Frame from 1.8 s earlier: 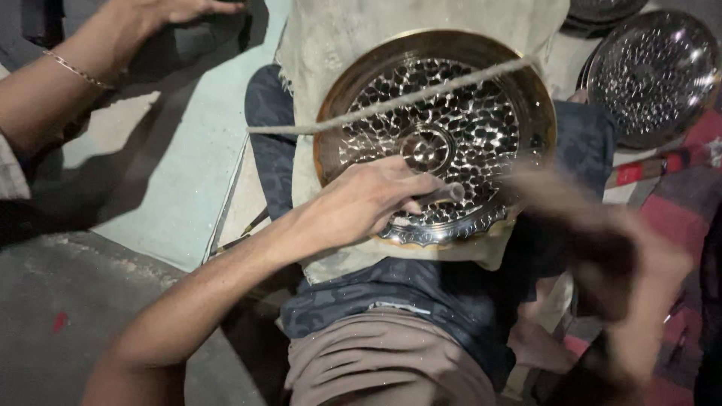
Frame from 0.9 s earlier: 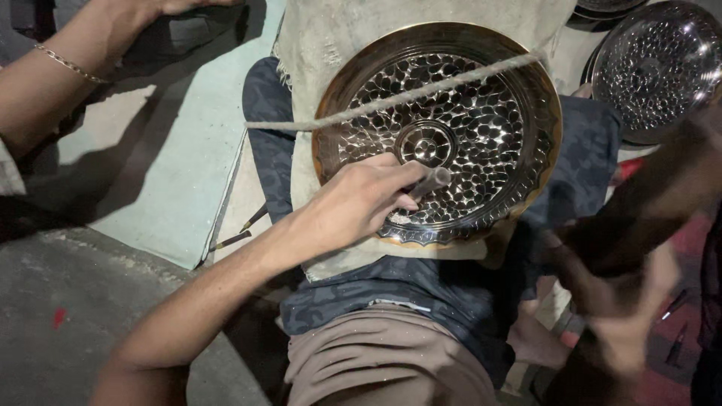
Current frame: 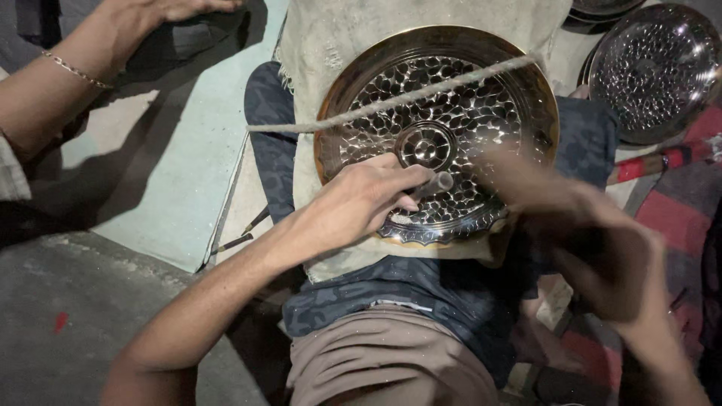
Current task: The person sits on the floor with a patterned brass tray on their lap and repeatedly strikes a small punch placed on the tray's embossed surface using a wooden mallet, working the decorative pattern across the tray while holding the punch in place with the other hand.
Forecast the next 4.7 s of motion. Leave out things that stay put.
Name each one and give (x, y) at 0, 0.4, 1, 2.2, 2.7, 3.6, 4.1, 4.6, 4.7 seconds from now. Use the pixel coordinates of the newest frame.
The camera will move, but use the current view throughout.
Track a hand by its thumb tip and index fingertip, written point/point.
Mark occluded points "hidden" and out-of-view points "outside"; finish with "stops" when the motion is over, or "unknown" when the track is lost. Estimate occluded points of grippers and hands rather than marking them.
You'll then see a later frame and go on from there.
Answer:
wooden mallet stick: (547, 201) (576, 187) (644, 205) (544, 264) (494, 139) (449, 136) (452, 136) (466, 116) (554, 117)
small metal punch: (432, 186) (432, 189) (433, 190) (374, 180) (374, 167) (379, 171) stops
left hand: (398, 198)/(430, 176) (391, 197)/(430, 178) (396, 196)/(433, 179) (388, 195)/(381, 176) (385, 180)/(375, 161) (384, 188)/(380, 172) (391, 185)/(385, 168) (383, 189)/(382, 165) (385, 190)/(384, 166)
right hand: (563, 259)/(552, 219) (547, 246)/(592, 176) (547, 236)/(573, 214) (474, 263)/(527, 233) (548, 173)/(562, 119) (532, 163)/(503, 127) (536, 163)/(508, 132) (525, 136)/(506, 86) (537, 143)/(554, 88)

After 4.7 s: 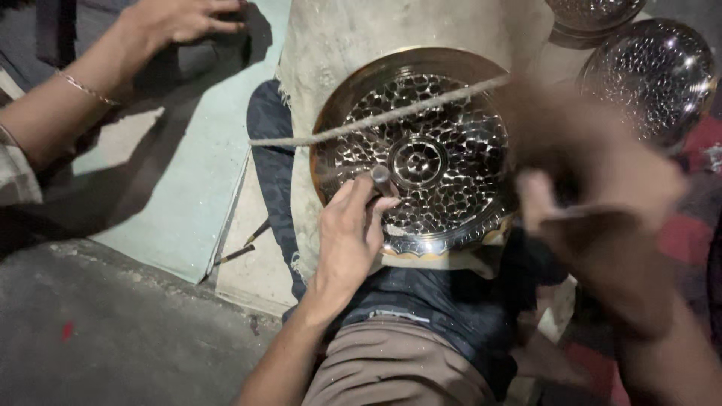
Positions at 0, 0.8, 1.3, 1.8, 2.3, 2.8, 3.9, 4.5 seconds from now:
wooden mallet stick: (547, 130) (454, 164) (456, 168) (469, 134) (462, 166) (470, 154) (490, 176) (623, 158)
small metal punch: (385, 183) (388, 190) (388, 192) (385, 185) (385, 189) (388, 189) (405, 193) (410, 183)
left hand: (385, 200)/(384, 177) (385, 200)/(388, 176) (386, 202)/(388, 174) (389, 202)/(385, 181) (390, 201)/(385, 179) (383, 207)/(383, 184) (402, 202)/(408, 171) (397, 200)/(408, 168)
right hand: (532, 155)/(546, 101) (518, 168)/(480, 135) (544, 189)/(517, 137) (544, 188)/(523, 151) (511, 162)/(486, 143) (509, 172)/(487, 142) (538, 184)/(522, 148) (571, 200)/(592, 171)

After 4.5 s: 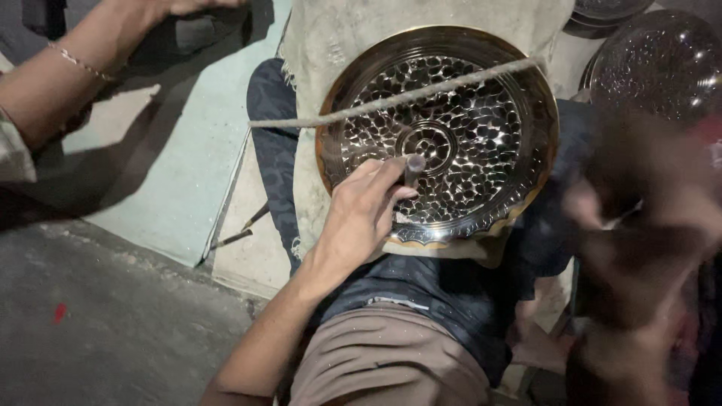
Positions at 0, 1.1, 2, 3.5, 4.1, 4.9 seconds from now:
wooden mallet stick: (626, 152) (610, 283) (454, 155) (564, 134) (466, 155) (461, 163)
small metal punch: (412, 173) (381, 174) (372, 181) (377, 176) stops
left hand: (398, 189)/(410, 157) (382, 196)/(376, 167) (372, 198)/(369, 169) (368, 202)/(372, 168) (369, 204)/(375, 171) (379, 195)/(371, 168)
right hand: (572, 194)/(595, 165) (502, 274)/(538, 245) (497, 158)/(475, 131) (533, 169)/(523, 147) (530, 177)/(508, 142) (537, 182)/(517, 163)

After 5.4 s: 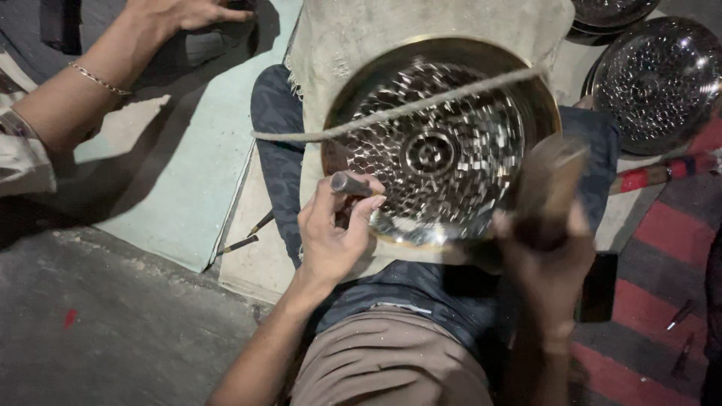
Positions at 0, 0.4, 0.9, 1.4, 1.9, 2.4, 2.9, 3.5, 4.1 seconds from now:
wooden mallet stick: (549, 194) (577, 175) (624, 194) (482, 166) (555, 135) (560, 158) (517, 152) (529, 175) (600, 220)
small metal punch: (353, 186) (383, 188) (406, 179) (409, 179) (412, 176) (413, 178) (413, 178) (412, 181) (391, 167)
left hand: (374, 195)/(363, 182) (392, 205)/(387, 176) (403, 199)/(404, 166) (402, 198)/(409, 166) (399, 197)/(406, 168) (402, 198)/(411, 164) (399, 198)/(406, 169) (403, 203)/(406, 173) (397, 194)/(398, 154)
right hand: (496, 220)/(530, 209) (510, 197)/(546, 188) (508, 232)/(550, 210) (546, 189)/(550, 148) (561, 189)/(546, 150) (555, 203)/(539, 172) (539, 199)/(559, 159) (579, 207)/(586, 190) (581, 235)/(609, 211)

